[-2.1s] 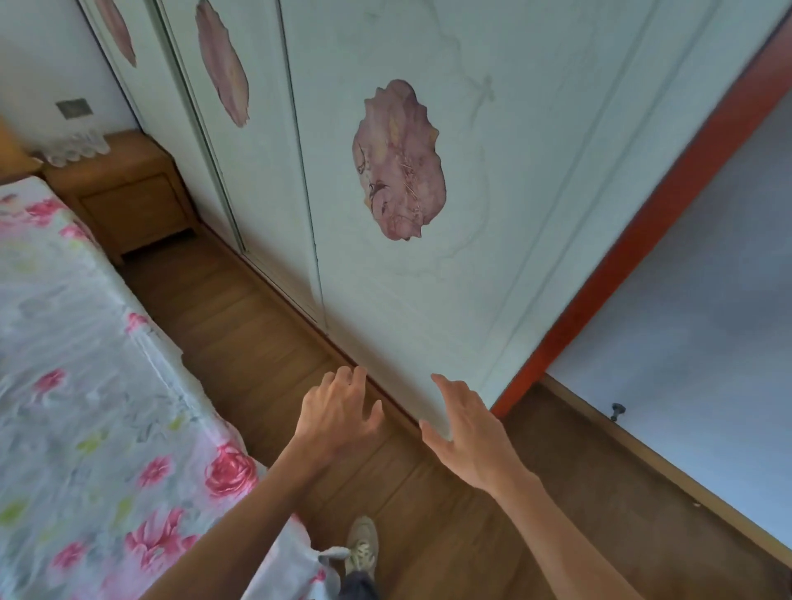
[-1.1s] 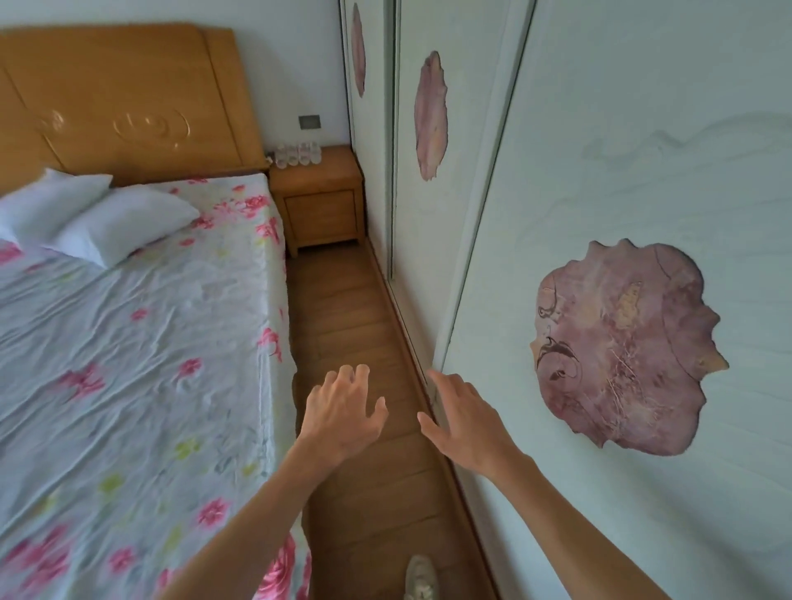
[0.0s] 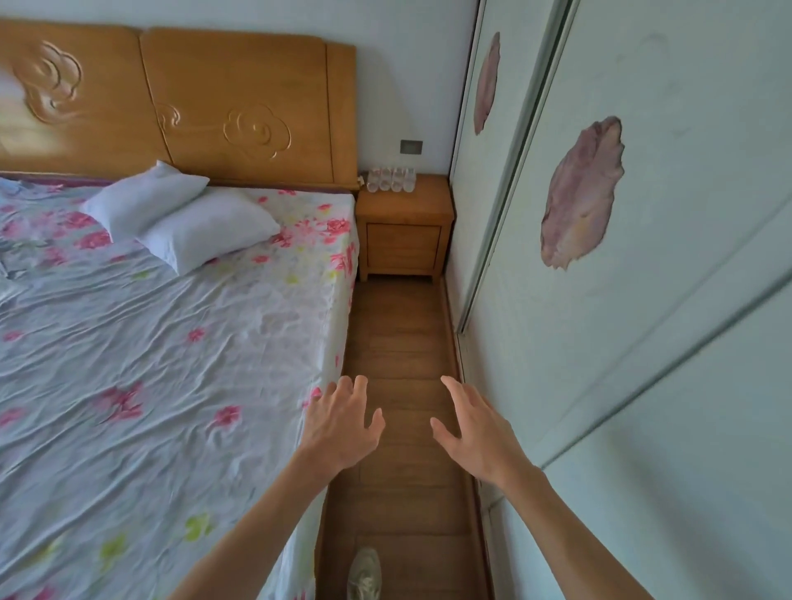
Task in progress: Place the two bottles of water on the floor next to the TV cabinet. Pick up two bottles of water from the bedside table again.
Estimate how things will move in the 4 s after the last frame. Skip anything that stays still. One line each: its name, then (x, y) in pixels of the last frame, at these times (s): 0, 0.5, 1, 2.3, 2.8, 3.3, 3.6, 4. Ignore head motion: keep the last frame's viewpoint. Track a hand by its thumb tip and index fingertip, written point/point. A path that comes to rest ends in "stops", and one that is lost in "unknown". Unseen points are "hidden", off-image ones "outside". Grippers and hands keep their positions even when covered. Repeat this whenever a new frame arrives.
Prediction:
left hand: (385, 404)/(366, 376) (359, 307)/(347, 290) (368, 242)/(355, 231) (388, 161)/(379, 156) (388, 149)/(380, 146) (403, 136)/(395, 135) stops
right hand: (427, 413)/(442, 368) (389, 315)/(402, 283) (386, 243)/(394, 221) (408, 168)/(415, 157) (409, 154)/(416, 145) (416, 135)/(421, 129) stops

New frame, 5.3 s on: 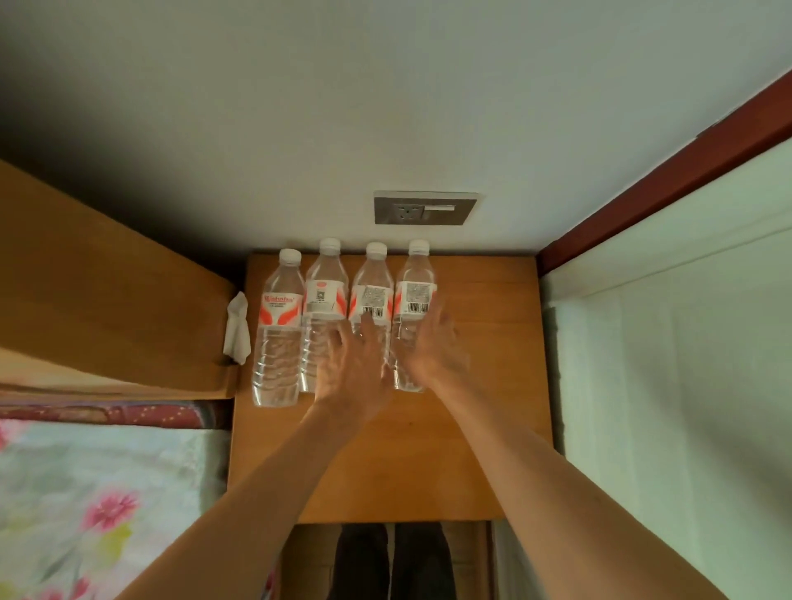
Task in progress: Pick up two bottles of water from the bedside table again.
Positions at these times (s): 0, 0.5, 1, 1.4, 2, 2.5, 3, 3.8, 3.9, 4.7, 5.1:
clear water bottle with white cap and red-white label: (371, 309) (371, 309) (386, 315) (397, 323) (271, 314) outside hidden hidden hidden hidden hidden
clear water bottle with white cap and red-white label: (413, 309) (413, 309) (432, 317) (448, 337) (373, 311) outside hidden hidden hidden hidden hidden
left hand: (387, 363)/(364, 310) (422, 351)/(369, 285) (418, 353)/(362, 276) (426, 380)/(352, 281) (358, 394)/(147, 231) unknown
right hand: (384, 341)/(438, 288) (399, 340)/(447, 303) (402, 336)/(443, 307) (400, 354)/(445, 322) (284, 391)/(372, 233) unknown

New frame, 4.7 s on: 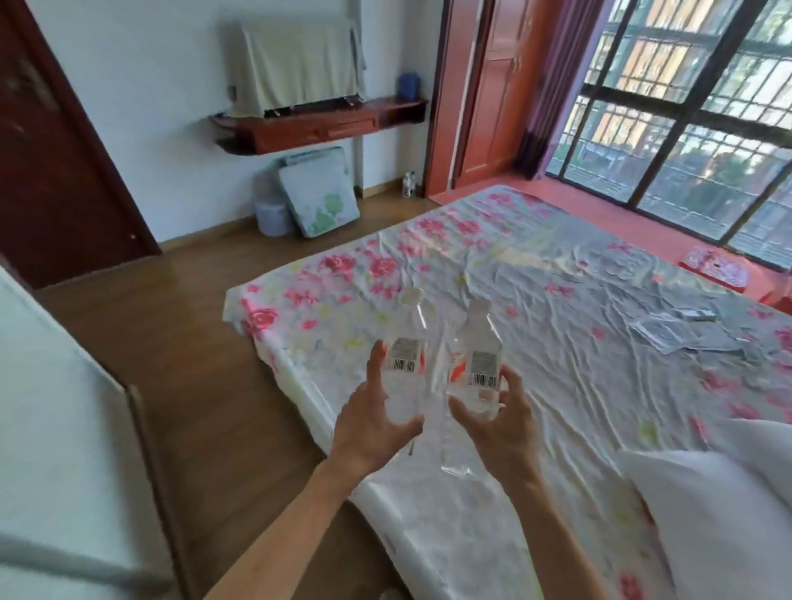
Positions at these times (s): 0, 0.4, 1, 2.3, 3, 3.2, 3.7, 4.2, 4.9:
clear water bottle with white cap and red-white label: (403, 369) (319, 329) (168, 347) (85, 228) (80, 188) (71, 174) (65, 148) (94, 133) (149, 105)
clear water bottle with white cap and red-white label: (474, 384) (386, 331) (239, 325) (139, 213) (131, 180) (119, 169) (101, 146) (123, 129) (176, 107)
left hand: (435, 412)/(381, 334) (365, 356)/(298, 306) (218, 361)/(130, 333) (124, 233)/(65, 221) (111, 196)/(60, 180) (101, 182)/(53, 167) (91, 158)/(46, 140) (115, 142)/(78, 125) (166, 115)/(139, 98)
right hand: (447, 404)/(484, 367) (368, 356)/(389, 316) (226, 345)/(241, 305) (130, 224)/(141, 202) (124, 188)/(133, 171) (111, 177)/(121, 161) (95, 154)/(104, 138) (118, 137)/(124, 122) (170, 112)/(178, 102)

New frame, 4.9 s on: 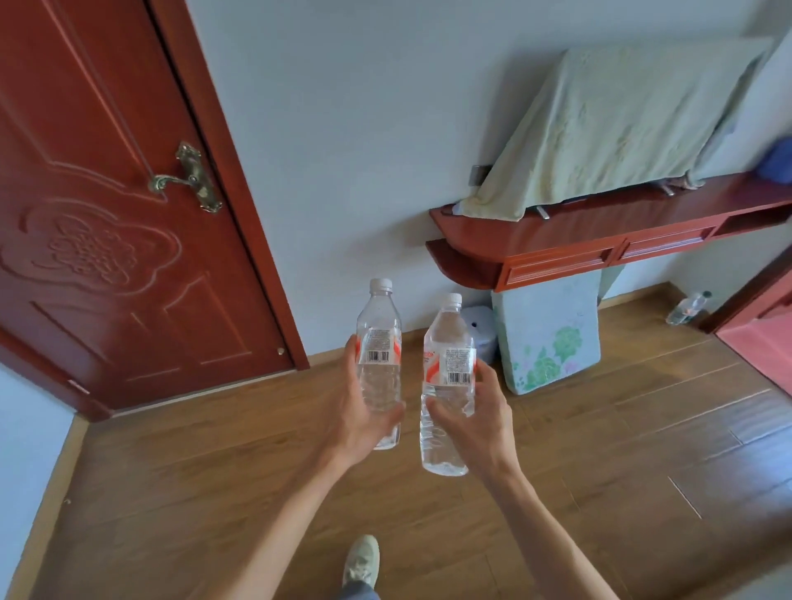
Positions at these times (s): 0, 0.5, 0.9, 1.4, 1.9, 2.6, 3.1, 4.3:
clear water bottle with white cap and red-white label: (379, 362) (531, 296) (640, 265) (766, 270) outside outside outside outside
clear water bottle with white cap and red-white label: (448, 382) (584, 325) (692, 303) outside outside outside outside outside
left hand: (415, 403)/(357, 333) (553, 336)/(523, 270) (665, 297)/(628, 244) (787, 307)/(762, 249) outside outside outside outside
right hand: (429, 401)/(456, 362) (561, 333)/(599, 310) (666, 308)/(713, 293) outside outside outside outside outside

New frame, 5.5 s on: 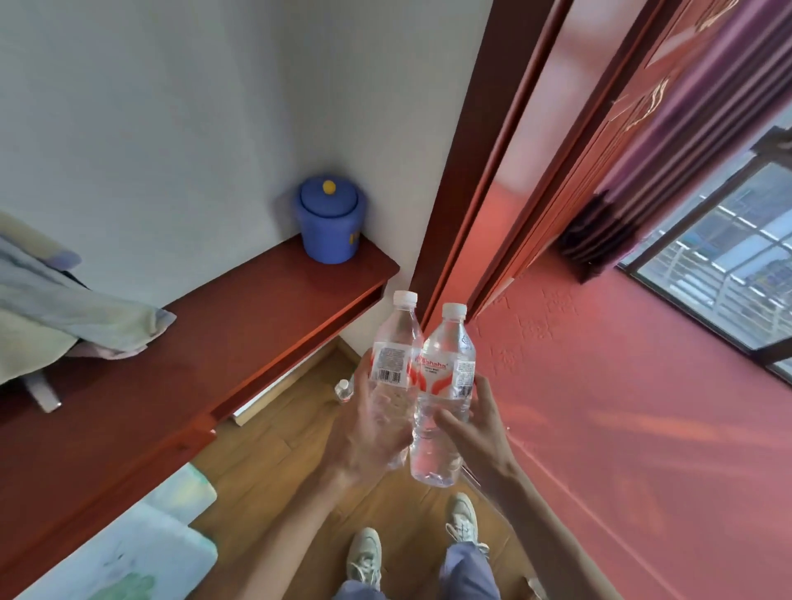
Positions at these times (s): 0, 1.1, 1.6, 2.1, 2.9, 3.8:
clear water bottle with white cap and red-white label: (395, 376) (349, 418) (335, 458) (322, 446) (309, 426) (309, 420)
clear water bottle with white cap and red-white label: (443, 392) (387, 392) (365, 434) (344, 424) (326, 410) (326, 406)
left hand: (435, 421)/(382, 344) (380, 442)/(349, 427) (353, 472)/(340, 458) (337, 459)/(326, 448) (320, 437)/(312, 428) (318, 433)/(311, 420)
right hand: (431, 414)/(450, 376) (389, 422)/(384, 383) (377, 455)/(366, 428) (351, 440)/(339, 417) (330, 423)/(320, 404) (330, 415)/(321, 408)

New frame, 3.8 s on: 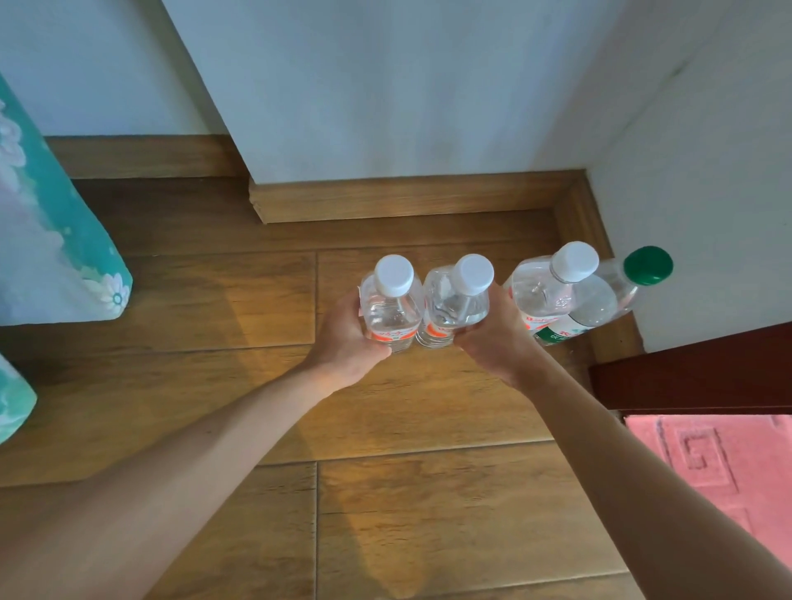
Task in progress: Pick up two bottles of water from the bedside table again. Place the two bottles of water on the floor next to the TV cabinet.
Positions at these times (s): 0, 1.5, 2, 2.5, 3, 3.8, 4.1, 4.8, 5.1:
clear water bottle with white cap and red-white label: (391, 304) (326, 314) (326, 314) hidden hidden hidden hidden hidden hidden

